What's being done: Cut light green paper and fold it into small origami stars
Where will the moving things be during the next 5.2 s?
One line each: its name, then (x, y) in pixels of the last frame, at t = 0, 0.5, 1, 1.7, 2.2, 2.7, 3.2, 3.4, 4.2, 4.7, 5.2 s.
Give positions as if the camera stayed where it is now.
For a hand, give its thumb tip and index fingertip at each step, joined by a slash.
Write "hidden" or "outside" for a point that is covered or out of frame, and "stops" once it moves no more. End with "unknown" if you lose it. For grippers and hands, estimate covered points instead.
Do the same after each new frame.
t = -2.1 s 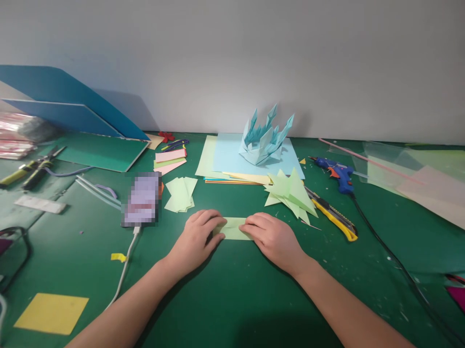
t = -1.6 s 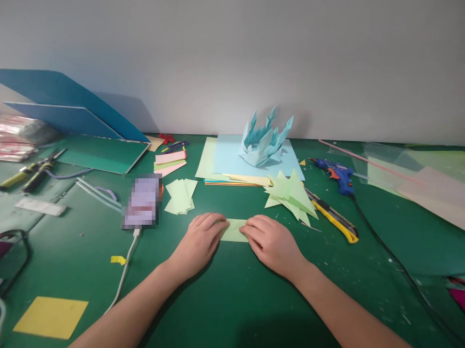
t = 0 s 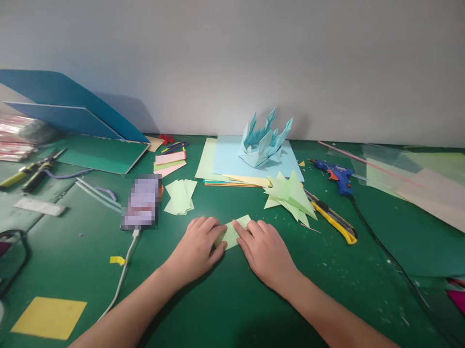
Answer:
left hand: (223, 240)/(228, 231) (221, 234)/(229, 234) (221, 236)/(225, 239) (229, 243)/(233, 239) (225, 233)/(232, 232) (231, 241)/(235, 221) (232, 243)/(235, 223) (233, 243)/(236, 222) (232, 245)/(238, 230) (232, 246)/(235, 236) (231, 245)/(237, 237)
right hand: (237, 238)/(231, 222) (238, 236)/(231, 222) (254, 220)/(249, 209) (249, 229)/(236, 221) (235, 242)/(231, 217) (239, 238)/(232, 216) (239, 236)/(232, 215) (238, 235)/(232, 214) (239, 226)/(235, 207) (240, 215)/(237, 199) (241, 216)/(236, 195)

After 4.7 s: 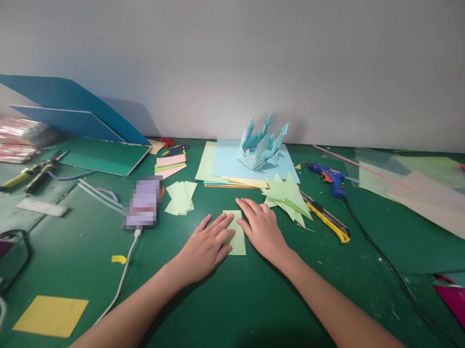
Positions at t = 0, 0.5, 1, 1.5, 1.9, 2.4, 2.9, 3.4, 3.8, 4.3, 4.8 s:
light green folded paper: (234, 232) (234, 233) (234, 232) (231, 235) (231, 236) (236, 229) (232, 219) (237, 220) (235, 221) (236, 231) (236, 238)
left hand: (231, 245)/(234, 236) (230, 245)/(236, 237) (239, 266)/(236, 237) (234, 245)/(235, 241) (228, 239)/(229, 225) (232, 216)/(232, 216) (227, 223)/(233, 210) (232, 228)/(239, 216) (235, 229)/(234, 224) (233, 228)/(234, 224) (234, 227)/(237, 231)
right hand: (239, 216)/(235, 200) (240, 216)/(235, 197) (240, 239)/(238, 212) (247, 229)/(240, 205) (243, 237)/(227, 233) (243, 235)/(232, 240) (233, 224)/(237, 233) (239, 219)/(244, 229) (236, 224)/(243, 230) (241, 220)/(243, 228) (239, 225)/(241, 234)

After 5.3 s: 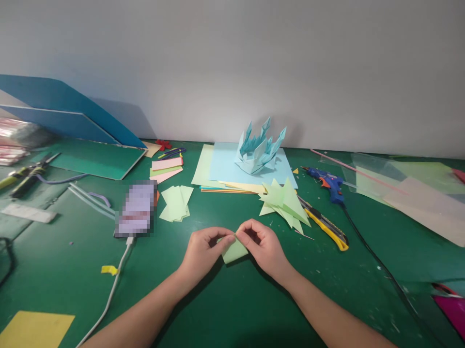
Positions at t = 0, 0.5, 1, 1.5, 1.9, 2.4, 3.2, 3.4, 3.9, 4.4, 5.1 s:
light green folded paper: (234, 249) (235, 248) (238, 234) (245, 226) (243, 226) (237, 231) (231, 225) (233, 225) (224, 218) (230, 224) (231, 221)
left hand: (232, 236)/(235, 239) (231, 236)/(234, 239) (233, 238)/(230, 224) (235, 239)/(233, 242) (234, 237)/(228, 242) (241, 241)/(233, 233) (233, 234)/(228, 230) (231, 235)/(229, 230) (224, 227)/(220, 224) (224, 232)/(224, 226) (220, 230)/(224, 233)
right hand: (237, 231)/(239, 240) (239, 229)/(240, 237) (238, 228)/(249, 238) (248, 223)/(251, 230) (246, 223)/(251, 233) (239, 227)/(245, 237) (235, 234)/(235, 230) (234, 234)/(233, 228) (245, 222)/(253, 214) (237, 232)/(246, 220) (240, 230)/(240, 229)

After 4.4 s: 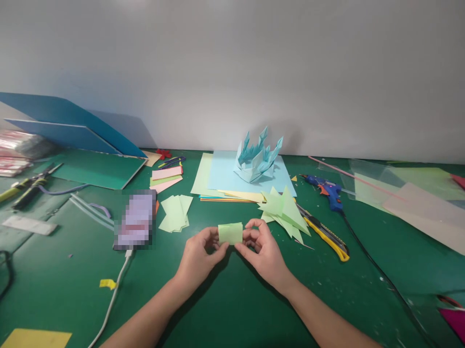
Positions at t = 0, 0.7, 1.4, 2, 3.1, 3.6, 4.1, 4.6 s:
left hand: (224, 242)/(224, 236) (220, 240)/(224, 244) (229, 245)/(230, 251) (227, 245)/(226, 251) (223, 243)/(226, 245) (222, 243)/(227, 243) (221, 244)/(227, 242) (220, 250)/(216, 256)
right hand: (237, 243)/(246, 230) (240, 240)/(240, 240) (238, 247)/(233, 256) (239, 246)/(236, 245) (236, 247)/(232, 253) (236, 253)/(224, 252) (236, 254)/(226, 253) (236, 254)/(227, 253)

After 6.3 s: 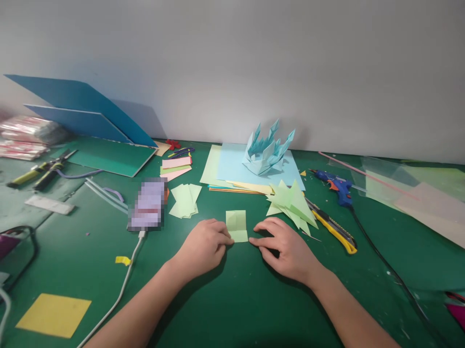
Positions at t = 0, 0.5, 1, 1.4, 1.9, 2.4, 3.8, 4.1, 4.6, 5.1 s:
light green folded paper: (237, 227) (236, 226) (250, 238) (248, 242) (246, 242) (246, 242) (249, 242) (248, 242) (248, 242) (248, 249)
left hand: (219, 241)/(235, 248) (235, 240)/(244, 240) (238, 248)/(250, 255) (240, 244)/(249, 252) (241, 245)/(239, 240) (240, 245)/(240, 238) (244, 242)/(247, 248) (243, 242)/(248, 247) (242, 242)/(246, 246) (242, 248)/(236, 236)
right hand: (260, 243)/(246, 245) (252, 228)/(245, 206) (252, 226)/(248, 221) (249, 225)/(245, 229) (246, 237)/(241, 235) (253, 235)/(241, 233) (256, 234)/(246, 236) (267, 237)/(260, 246) (249, 233)/(239, 231) (249, 235)/(244, 240)

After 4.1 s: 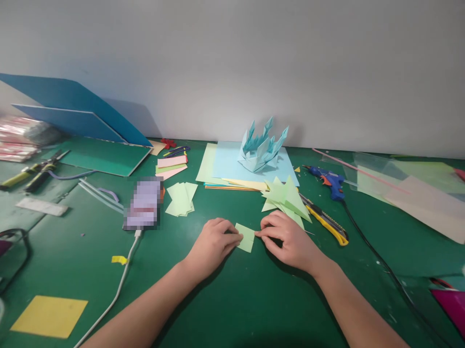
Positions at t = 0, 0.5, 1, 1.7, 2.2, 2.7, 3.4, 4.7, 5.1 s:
light green folded paper: (244, 238) (244, 238) (244, 245) (239, 237) (241, 240) (241, 241) (242, 239) (241, 237) (233, 227)
left hand: (239, 239)/(244, 243) (238, 238)/(243, 242) (238, 244)/(233, 233) (236, 231)/(232, 224) (238, 229)/(237, 227) (236, 230)/(234, 232) (237, 230)/(232, 233) (244, 239)/(237, 231) (232, 224)/(229, 217)
right hand: (262, 233)/(256, 241) (245, 229)/(235, 227) (245, 232)/(240, 236) (240, 230)/(236, 226) (241, 229)/(243, 235) (241, 230)/(244, 237) (245, 227)/(248, 235) (243, 227)/(240, 228) (239, 215)/(232, 216)

